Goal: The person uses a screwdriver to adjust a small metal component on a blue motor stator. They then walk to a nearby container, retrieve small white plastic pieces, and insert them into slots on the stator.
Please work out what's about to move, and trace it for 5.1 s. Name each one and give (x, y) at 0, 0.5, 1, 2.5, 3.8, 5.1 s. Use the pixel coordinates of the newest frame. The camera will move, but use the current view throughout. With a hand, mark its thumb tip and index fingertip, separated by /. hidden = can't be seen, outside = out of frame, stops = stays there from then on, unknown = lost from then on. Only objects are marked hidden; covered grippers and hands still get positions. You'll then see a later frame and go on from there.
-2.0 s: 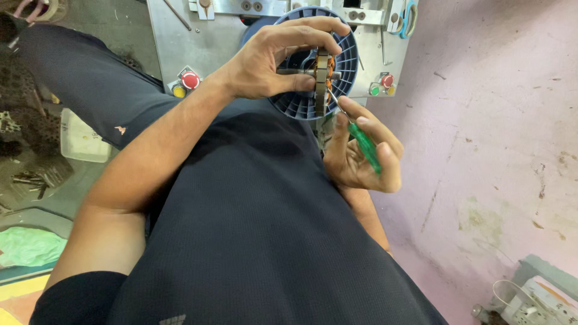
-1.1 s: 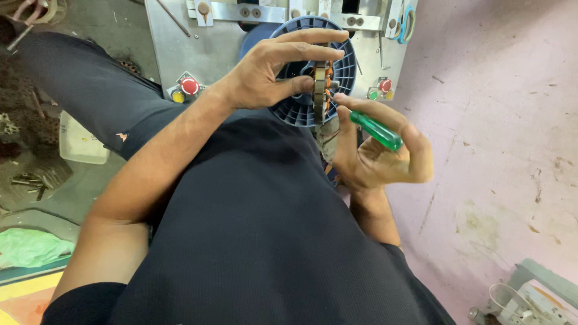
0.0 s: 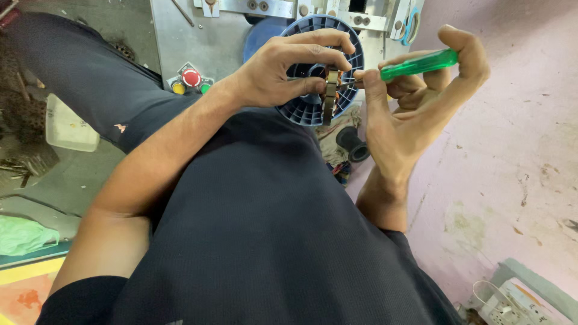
metal stator with copper coils and shaft: (332, 86) (334, 86) (340, 88) (366, 103) (330, 74) (308, 88)
green-handled screwdriver: (402, 70) (381, 93) (475, 121) (375, 71) (361, 115) (329, 124)
small white plastic piece: hidden hidden hidden hidden (341, 84) (317, 94)
left hand: (328, 95)/(344, 68) (330, 96)/(348, 68) (334, 92)/(355, 67) (357, 99)/(374, 62) (312, 82)/(329, 50) (305, 90)/(323, 74)
right hand: (369, 72)/(446, 46) (358, 86)/(378, 73) (478, 107)/(515, 111) (372, 63)/(376, 60) (344, 92)/(352, 88) (319, 98)/(321, 93)

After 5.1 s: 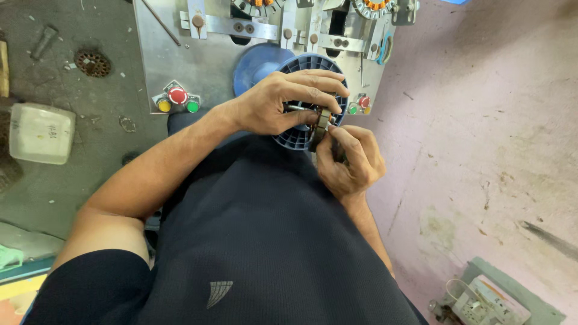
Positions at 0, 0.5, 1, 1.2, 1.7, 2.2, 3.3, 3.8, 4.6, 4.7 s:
green-handled screwdriver: (340, 153) (335, 155) (345, 146) (361, 142) (360, 120) (372, 124) (317, 170) (346, 174) (378, 146) (397, 156)
left hand: (317, 123)/(336, 111) (314, 123)/(333, 111) (311, 126)/(331, 111) (308, 129)/(332, 111) (310, 133)/(332, 111) (307, 128)/(340, 89) (320, 120)/(337, 102) (318, 125)/(336, 109) (322, 121)/(343, 104) (321, 118)/(343, 107)
right hand: (329, 130)/(334, 127) (328, 131)/(330, 129) (327, 130)/(326, 125) (326, 134)/(330, 124) (326, 128)/(334, 117) (353, 127)/(376, 106) (306, 157)/(305, 179) (336, 149)/(357, 162) (361, 137)/(400, 155) (379, 136)/(420, 159)

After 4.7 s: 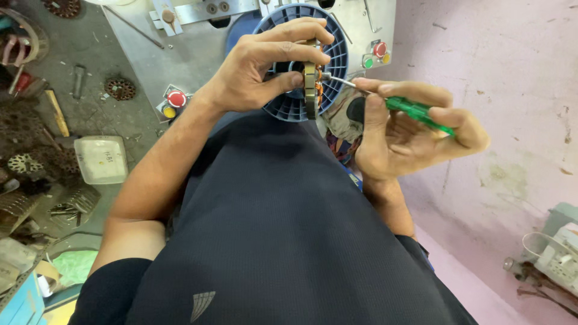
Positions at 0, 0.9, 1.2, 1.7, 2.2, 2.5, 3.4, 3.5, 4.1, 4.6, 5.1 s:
metal stator with copper coils and shaft: (312, 79) (308, 81) (309, 75) (316, 64) (314, 21) (314, 21) (314, 21) (314, 21) (314, 21) (314, 21) (306, 49)
green-handled screwdriver: (397, 104) (361, 78) (453, 74) (344, 35) (364, 17) outside (438, 53) (448, 62) (379, 72) (352, 73) (345, 84)
small white plastic piece: hidden hidden hidden hidden hidden hidden hidden hidden (340, 54) (320, 58) (313, 59)
left hand: (304, 84)/(322, 62) (304, 84)/(319, 62) (303, 82)/(323, 60) (313, 55)/(332, 25) (438, 208)/(482, 193) (405, 57)/(418, 39) (436, 77)/(447, 63) (390, 100)/(411, 78) (329, 64)/(328, 54) (314, 54)/(318, 44) (292, 64)/(315, 10)
right hand: (370, 85)/(427, 100) (339, 73)/(368, 57) (433, 60)/(485, 72) (337, 38)/(340, 30) (353, 3)/outside (365, 6)/outside (407, 15)/outside (415, 41)/(423, 27) (351, 54)/(355, 48) (327, 49)/(331, 45) (319, 66)/(327, 55)

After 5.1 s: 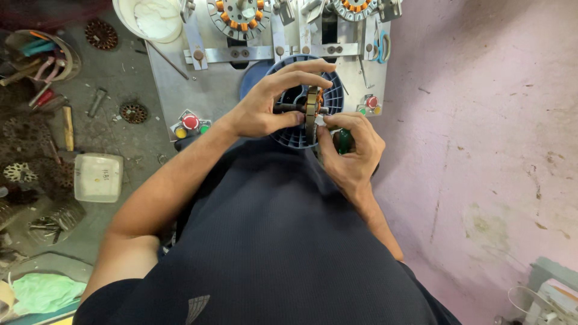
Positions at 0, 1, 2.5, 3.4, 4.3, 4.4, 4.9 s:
green-handled screwdriver: (342, 142) (332, 135) (384, 115) (345, 161) (334, 116) (351, 104) (373, 88)
left hand: (304, 121)/(326, 89) (305, 116)/(321, 99) (312, 156)/(325, 76) (309, 125)/(325, 101) (307, 122)/(321, 100) stops
right hand: (323, 126)/(331, 119) (318, 123)/(320, 118) (388, 111)/(410, 92) (335, 147)/(363, 175) (327, 112)/(360, 87) (334, 105)/(372, 70) (344, 92)/(386, 61)

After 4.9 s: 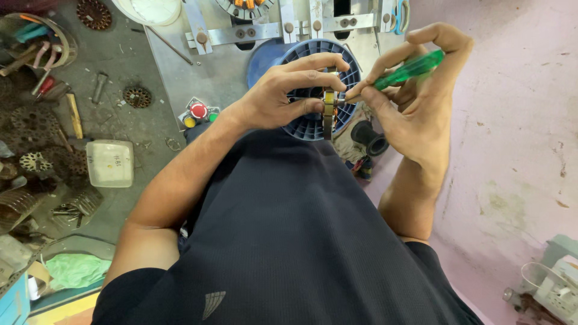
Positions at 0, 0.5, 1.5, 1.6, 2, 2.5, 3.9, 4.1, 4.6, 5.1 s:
metal stator with copper coils and shaft: (331, 105) (328, 102) (332, 93) (333, 89) (331, 86) (331, 86) (321, 107) stops
green-handled screwdriver: (397, 76) (363, 119) (347, 63) (347, 61) (407, 85) (397, 155) (359, 143) (358, 141) (347, 138) (368, 108)
small white plastic piece: hidden hidden hidden hidden hidden (365, 128) (328, 116) (326, 115) (322, 119) hidden
left hand: (325, 111)/(340, 86) (321, 107)/(340, 83) (336, 96)/(351, 49) (336, 95)/(351, 48) (346, 89)/(346, 74) (359, 129)/(361, 122) (314, 122)/(326, 91) (316, 122)/(327, 92) (315, 117)/(327, 93) (313, 124)/(327, 90)
right hand: (364, 81)/(415, 45) (353, 113)/(379, 122) (338, 63)/(346, 59) (339, 61)/(345, 58) (384, 72)/(396, 67) (368, 123)/(380, 125) (329, 119)/(336, 115) (327, 118)/(335, 115) (328, 118)/(327, 116) (328, 116)/(331, 106)

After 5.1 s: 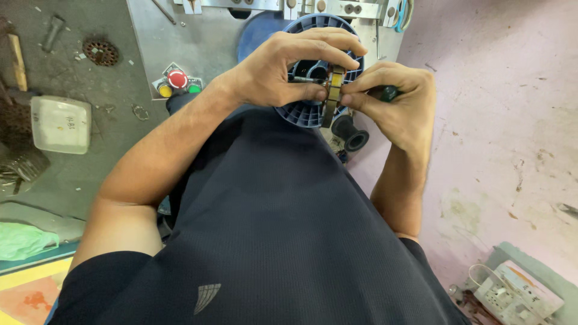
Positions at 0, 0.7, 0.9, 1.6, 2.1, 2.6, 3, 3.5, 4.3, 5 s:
metal stator with copper coils and shaft: (334, 91) (334, 84) (338, 83) (350, 90) (340, 107) (337, 103) (299, 91) (299, 91) hidden hidden
green-handled screwdriver: (387, 94) (370, 93) (407, 101) (419, 82) (364, 141) (359, 139) (238, 154) (161, 38) outside outside
left hand: (326, 103)/(351, 66) (327, 89)/(350, 55) (320, 90)/(346, 40) (337, 93)/(343, 80) (323, 134)/(318, 130) (293, 136)/(294, 132) (185, 199)/(189, 194) (116, 204)/(121, 200) outside/(1, 212) outside
right hand: (342, 97)/(349, 86) (350, 93)/(355, 81) (383, 97)/(412, 70) (402, 72)/(408, 63) (329, 152)/(354, 106) (317, 148)/(347, 106) (246, 154)/(220, 146) (173, 38)/(144, 24) outside outside

